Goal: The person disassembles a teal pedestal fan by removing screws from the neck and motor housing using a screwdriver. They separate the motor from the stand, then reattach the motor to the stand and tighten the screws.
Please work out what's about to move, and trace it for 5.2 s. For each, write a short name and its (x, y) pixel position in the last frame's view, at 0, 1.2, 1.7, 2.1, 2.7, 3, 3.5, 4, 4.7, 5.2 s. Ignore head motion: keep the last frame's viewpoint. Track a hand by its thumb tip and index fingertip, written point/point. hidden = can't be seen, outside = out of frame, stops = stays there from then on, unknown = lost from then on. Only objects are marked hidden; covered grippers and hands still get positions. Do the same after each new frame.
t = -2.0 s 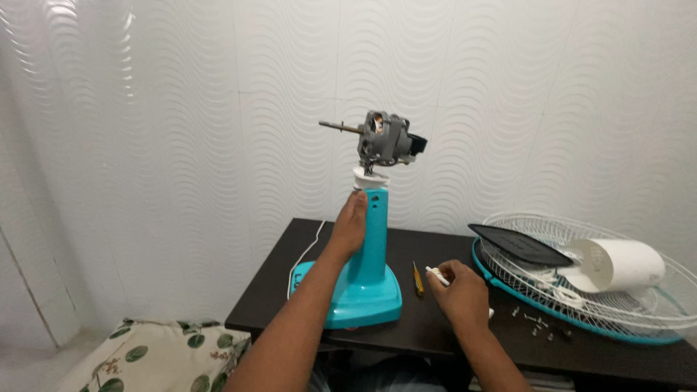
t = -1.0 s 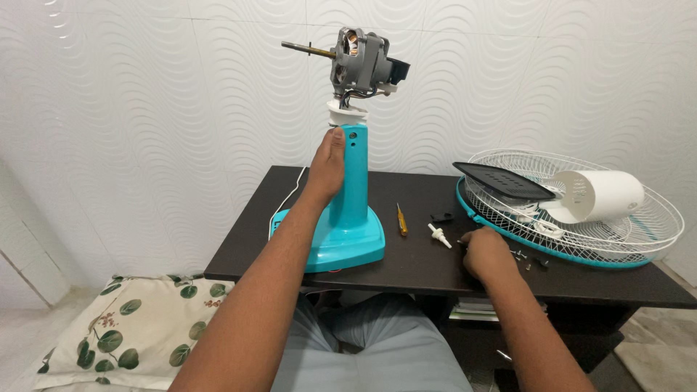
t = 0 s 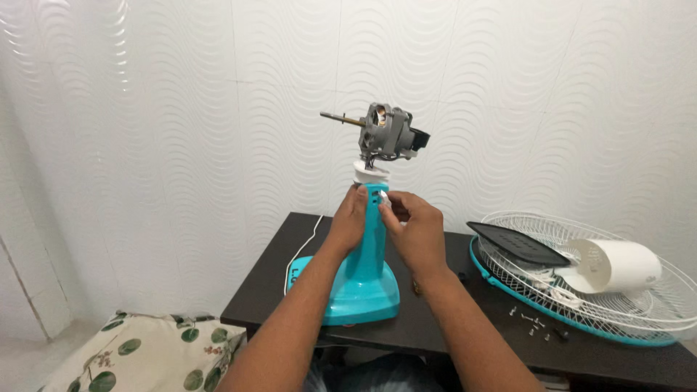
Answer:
white wing knob bolt: (384, 198) (376, 199) (373, 202) (373, 208) (371, 206) (372, 201) stops
right hand: (381, 204)/(386, 193) (375, 190)/(388, 214) (374, 213)/(384, 212) (374, 213)/(376, 199) (375, 206)/(378, 199) (378, 208)/(375, 186) (370, 210)/(380, 214) (380, 214)/(365, 199) (377, 209)/(375, 216) (368, 216)/(380, 216)

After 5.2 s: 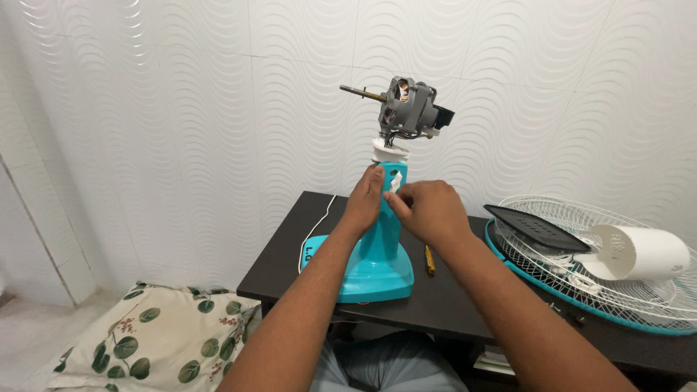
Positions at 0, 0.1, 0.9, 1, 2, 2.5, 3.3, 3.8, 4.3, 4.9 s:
white wing knob bolt: (395, 183) (391, 186) (392, 180) (392, 188) (381, 191) hidden hidden hidden (393, 178) (408, 202)
right hand: (386, 200)/(398, 201) (392, 194)/(395, 180) (403, 194)/(383, 178) (397, 198)/(394, 179) (384, 193)/(400, 195) (387, 173)/(400, 195) (386, 176)/(402, 198) (388, 174)/(400, 196) (391, 181)/(396, 210) (400, 254)/(405, 254)

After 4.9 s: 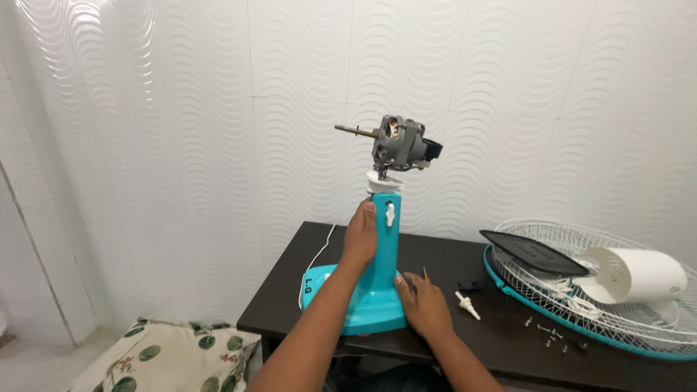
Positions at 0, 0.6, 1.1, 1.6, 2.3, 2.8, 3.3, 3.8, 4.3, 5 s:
teal fan stand with motor: (383, 246) (360, 239) (351, 238) (323, 257) (342, 227) (375, 228) stops
left hand: (371, 205)/(382, 202) (394, 198)/(345, 174) (381, 206)/(372, 189) (364, 264)/(376, 237) (365, 253)/(391, 240) (389, 252)/(404, 253) (380, 259)/(401, 253) (376, 264)/(395, 256) (355, 272)/(368, 259) (357, 266)/(361, 262)
right hand: (399, 278)/(405, 278) (387, 303)/(395, 301) (398, 283)/(402, 282) (400, 285)/(468, 246) (396, 289)/(442, 251) (390, 319)/(418, 275) (379, 326)/(411, 282) (378, 334)/(421, 284) (497, 269)/(489, 275) (468, 286)/(464, 276)

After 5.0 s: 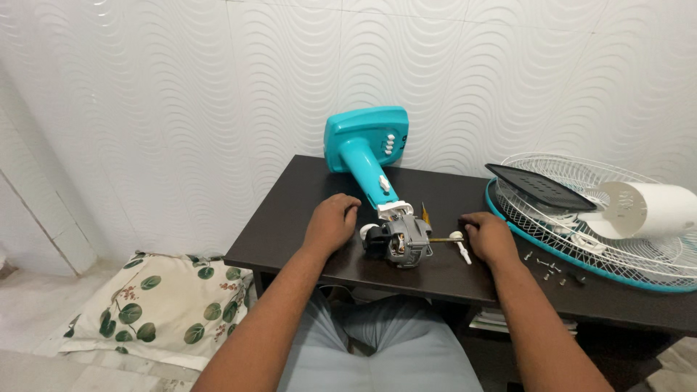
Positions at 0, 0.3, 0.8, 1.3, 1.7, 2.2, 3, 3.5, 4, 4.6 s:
small black gearbox cover: (465, 222) (470, 221) (466, 226) (454, 205) (458, 197) (449, 201) (450, 199) (457, 217) (439, 247) (364, 204)
left hand: (352, 207)/(357, 203) (352, 208)/(356, 204) (352, 210)/(358, 207) (352, 198)/(356, 195) (355, 199)/(355, 198) (350, 179)/(352, 178) (361, 187)/(362, 181) (398, 223)/(397, 189) (393, 238)/(398, 206) (354, 208)/(351, 203)
right hand: (467, 226)/(464, 216) (476, 225)/(474, 217) (469, 238)/(475, 221) (462, 212)/(462, 201) (466, 206)/(466, 194) (459, 215)/(461, 200) (458, 213)/(460, 201) (465, 229)/(467, 215) (448, 256)/(448, 243) (478, 230)/(481, 225)

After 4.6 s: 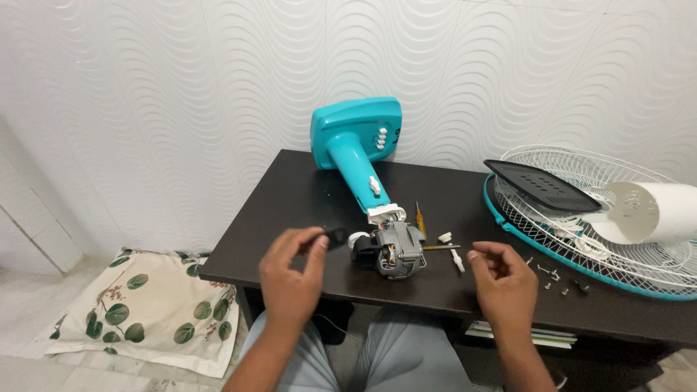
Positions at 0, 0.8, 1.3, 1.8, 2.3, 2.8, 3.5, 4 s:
white plastic oscillation shaft: (457, 260) (448, 270) (441, 279) (426, 298) (426, 287) (411, 276) (395, 278) (402, 272)
small cream plastic gear: (444, 237) (456, 244) (427, 275) (401, 285) (399, 281) (396, 277) (393, 285) (402, 281)
left hand: (323, 240)/(319, 234) (320, 228)/(315, 221) (402, 282)/(405, 270) (402, 287)/(409, 283) (385, 272)/(404, 288) (381, 270)/(400, 285) (383, 272)/(392, 296) (359, 253)/(360, 266)
right hand: (472, 254)/(476, 247) (458, 253)/(459, 237) (428, 291)/(425, 267) (408, 307)/(407, 269) (405, 297)/(426, 273) (406, 293)/(411, 272) (406, 311)/(395, 276) (403, 313)/(410, 272)

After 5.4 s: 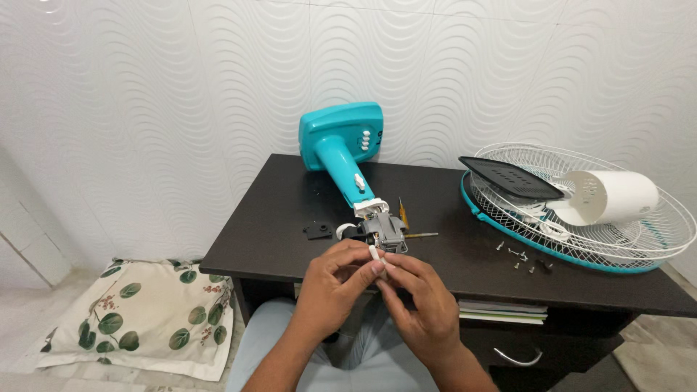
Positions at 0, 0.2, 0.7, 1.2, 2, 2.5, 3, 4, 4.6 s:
white plastic oscillation shaft: (377, 261) (374, 261) (373, 267) (371, 266) (365, 251) (359, 249) (358, 251) stops
small cream plastic gear: (380, 268) (378, 268) (375, 272) (371, 270) (365, 253) (359, 249) (358, 251) (358, 253) (354, 256)
left hand: (378, 266)/(384, 259) (375, 265)/(383, 258) (367, 266)/(375, 256) (339, 234)/(335, 220) (351, 242)/(351, 216) (352, 240)/(354, 219) (352, 241)/(356, 223) (351, 242)/(353, 225) (347, 232)/(353, 225)
right hand: (377, 283)/(388, 263) (375, 287)/(385, 262) (381, 292)/(379, 257) (370, 294)/(375, 260) (365, 276)/(372, 248) (361, 271)/(365, 242) (360, 273)/(363, 245) (359, 273)/(362, 247) (354, 276)/(357, 248)

